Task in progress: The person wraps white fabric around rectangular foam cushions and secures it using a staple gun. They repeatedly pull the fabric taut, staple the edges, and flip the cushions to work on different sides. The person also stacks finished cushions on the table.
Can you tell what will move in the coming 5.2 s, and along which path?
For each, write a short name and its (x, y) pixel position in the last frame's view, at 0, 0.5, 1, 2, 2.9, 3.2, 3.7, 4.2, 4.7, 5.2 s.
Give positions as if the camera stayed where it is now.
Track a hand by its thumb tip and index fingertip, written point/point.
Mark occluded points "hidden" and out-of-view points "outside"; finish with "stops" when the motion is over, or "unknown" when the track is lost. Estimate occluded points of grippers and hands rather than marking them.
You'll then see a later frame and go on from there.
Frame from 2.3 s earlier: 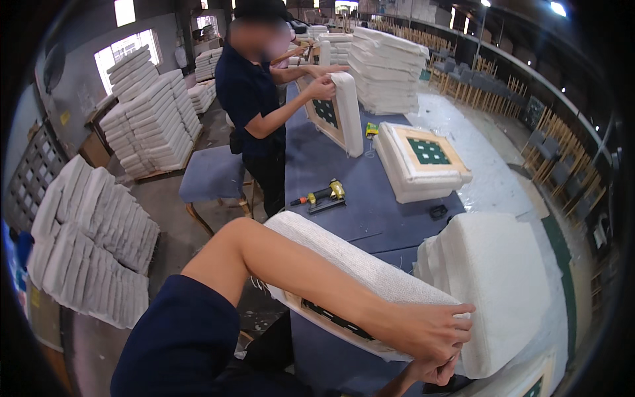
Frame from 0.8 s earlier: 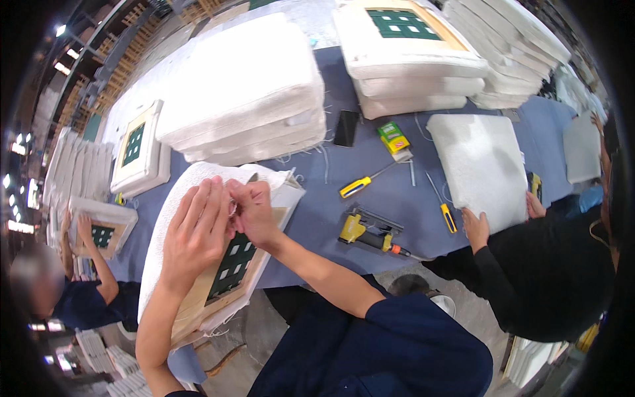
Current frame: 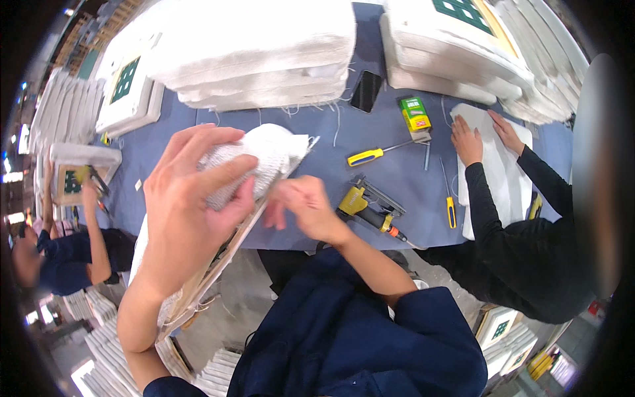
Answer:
white fabric-covered seat cushion with wooden base: (226, 213) (204, 199) (177, 181) (187, 253) (169, 256) (176, 251) (181, 252) (179, 253) (180, 255) (175, 251)
small tan card: hidden hidden hidden hidden (354, 200) (353, 192) (334, 187) (338, 201) stops
left hand: (239, 184)/(246, 162) (270, 208)/(263, 177) (145, 251)/(147, 223) (195, 153)/(196, 139) (207, 163)/(200, 151) (214, 157)/(212, 138) (215, 152)/(202, 108) (212, 154)/(202, 121) stops
right hand: (283, 182)/(278, 210) (332, 147)/(335, 154) (319, 170)/(318, 166) (366, 221)/(375, 182) (356, 202)/(352, 185) (348, 195)/(349, 185) (331, 184)/(331, 185) (336, 198)/(341, 200) stops

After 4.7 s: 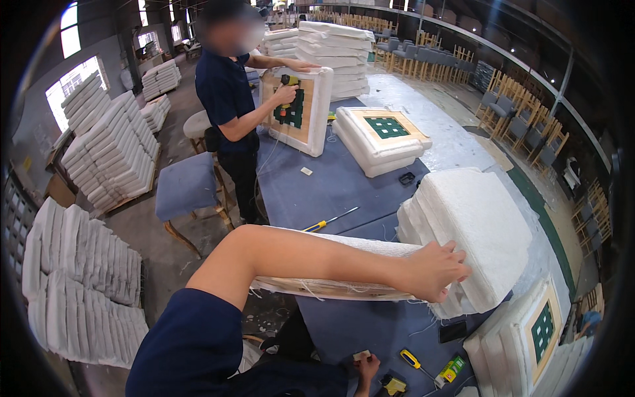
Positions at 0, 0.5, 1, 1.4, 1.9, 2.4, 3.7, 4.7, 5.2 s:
white fabric-covered seat cushion with wooden base: (337, 273) (340, 268) (343, 267) (340, 268) (344, 264) (371, 260) (356, 262) (352, 263) (349, 264)
small tan card: (362, 355) (361, 355) (361, 354) (361, 355) (473, 277) hidden hidden hidden (389, 342)
left hand: (440, 291)/(456, 278) (440, 290)/(457, 279) (439, 291)/(457, 278) (438, 291)/(459, 278) (438, 290)/(473, 263) (443, 289)/(486, 243) (439, 295)/(472, 242) (439, 286)/(452, 277) (435, 281)/(444, 276)
right hand: (364, 352)/(362, 356) (365, 352)/(364, 355) (364, 351)/(363, 356) (366, 351)/(365, 356) (472, 272)/(473, 271) (466, 262)/(466, 251) (458, 274)/(456, 262) (425, 324)/(428, 319) (376, 382)/(398, 384)

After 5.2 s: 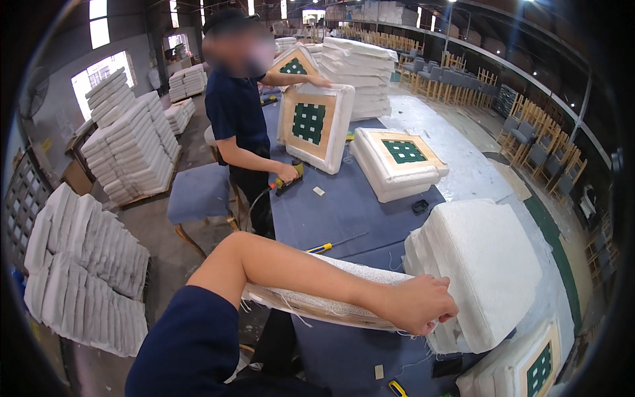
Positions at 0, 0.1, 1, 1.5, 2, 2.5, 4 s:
white fabric-covered seat cushion with wooden base: (337, 295) (337, 294) (353, 299) (358, 302) (331, 291) (323, 296) (351, 307)
yellow pneumatic staple gun: hidden hidden (431, 368) (415, 363) outside outside outside
left hand: (425, 323)/(435, 319) (425, 321)/(436, 317) (414, 315)/(425, 312) (418, 316)/(432, 313) (351, 301)/(400, 264) (258, 304)/(250, 258) (305, 277)/(313, 260)
right hand: outside outside (419, 367)/(424, 351) (400, 358)/(401, 346) outside (427, 357)/(436, 346) (351, 287)/(344, 261)

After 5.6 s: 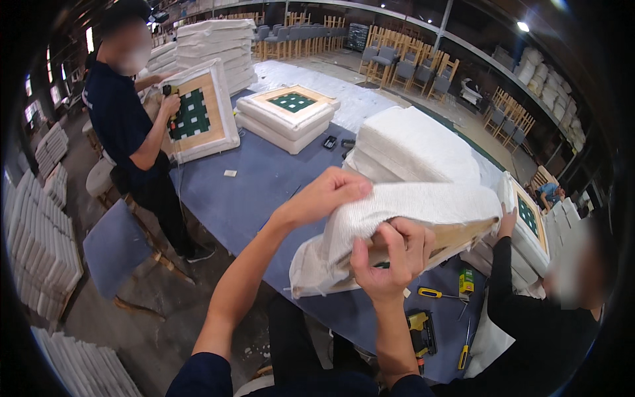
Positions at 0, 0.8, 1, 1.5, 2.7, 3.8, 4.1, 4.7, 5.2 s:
white fabric-covered seat cushion with wooden base: (397, 230) (413, 260) (417, 249) (408, 252) (391, 252) (420, 256) (408, 245) (444, 242) (372, 283)
small tan card: (407, 293) (407, 293) (407, 293) (407, 293) (407, 293) (407, 294) (414, 290) (461, 258) (411, 270)
left hand: (371, 188)/(354, 205) (359, 252)/(335, 257) (367, 233)/(366, 230) (357, 276)/(350, 253) (371, 274)/(372, 250) (356, 235)/(368, 211) (326, 228)/(334, 200) (344, 260)/(355, 233) (388, 297)/(377, 223)
right hand: (355, 238)/(377, 239) (346, 297)/(385, 282) (369, 290)/(397, 265) (368, 281)/(386, 276) (381, 261)/(379, 257) (408, 305)/(410, 297) (392, 294)/(391, 294) (460, 280)/(483, 255) (417, 265)/(405, 239)

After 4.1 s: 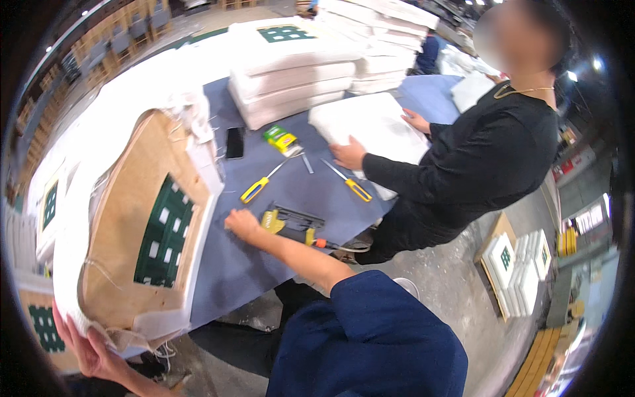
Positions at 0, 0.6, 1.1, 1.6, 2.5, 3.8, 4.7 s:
white fabric-covered seat cushion with wooden base: (139, 228) (118, 214) (103, 354) (112, 353) (143, 218) (101, 293) (143, 219)
yellow pneumatic staple gun: (291, 226) (291, 226) (291, 226) (291, 226) (290, 230) (146, 361) (286, 235)
small tan card: (212, 228) (47, 327) (94, 313) (106, 318) (235, 227) stops
left hand: (83, 329)/(64, 310) (97, 343)/(74, 329) (125, 342)/(54, 332) (134, 338)/(61, 325) (73, 316)/(53, 301) (101, 318)/(69, 300) (66, 249)/(36, 227)
right hand: (233, 225)/(234, 225) (77, 322)/(41, 305) (83, 320)/(64, 314) (93, 332)/(76, 324) (278, 246)/(275, 222) (158, 329)/(139, 313) (274, 242)/(275, 223)

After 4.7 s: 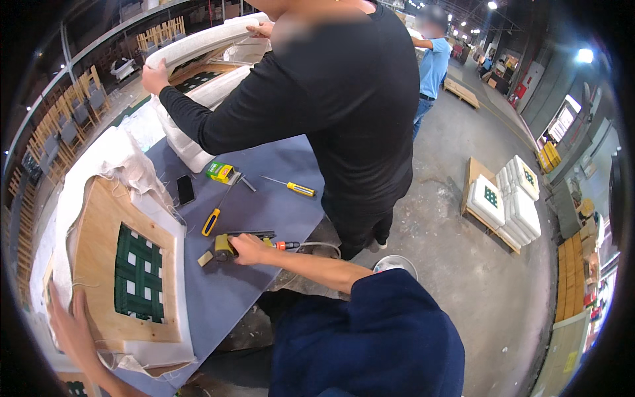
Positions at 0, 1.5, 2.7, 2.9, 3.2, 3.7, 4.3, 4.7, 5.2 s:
white fabric-covered seat cushion with wooden base: (124, 263) (122, 254) (63, 339) (102, 299) (113, 300) (76, 348) (48, 326) (54, 334) (48, 322)
left hand: (73, 297)/(47, 286) (82, 274)/(55, 264) unknown
right hand: (237, 259)/(233, 242) (387, 257)/(389, 258) (96, 211)/(102, 215) (85, 206)/(91, 201) (89, 200)/(97, 186) (70, 264)/(67, 225) (38, 269)/(22, 249) unknown

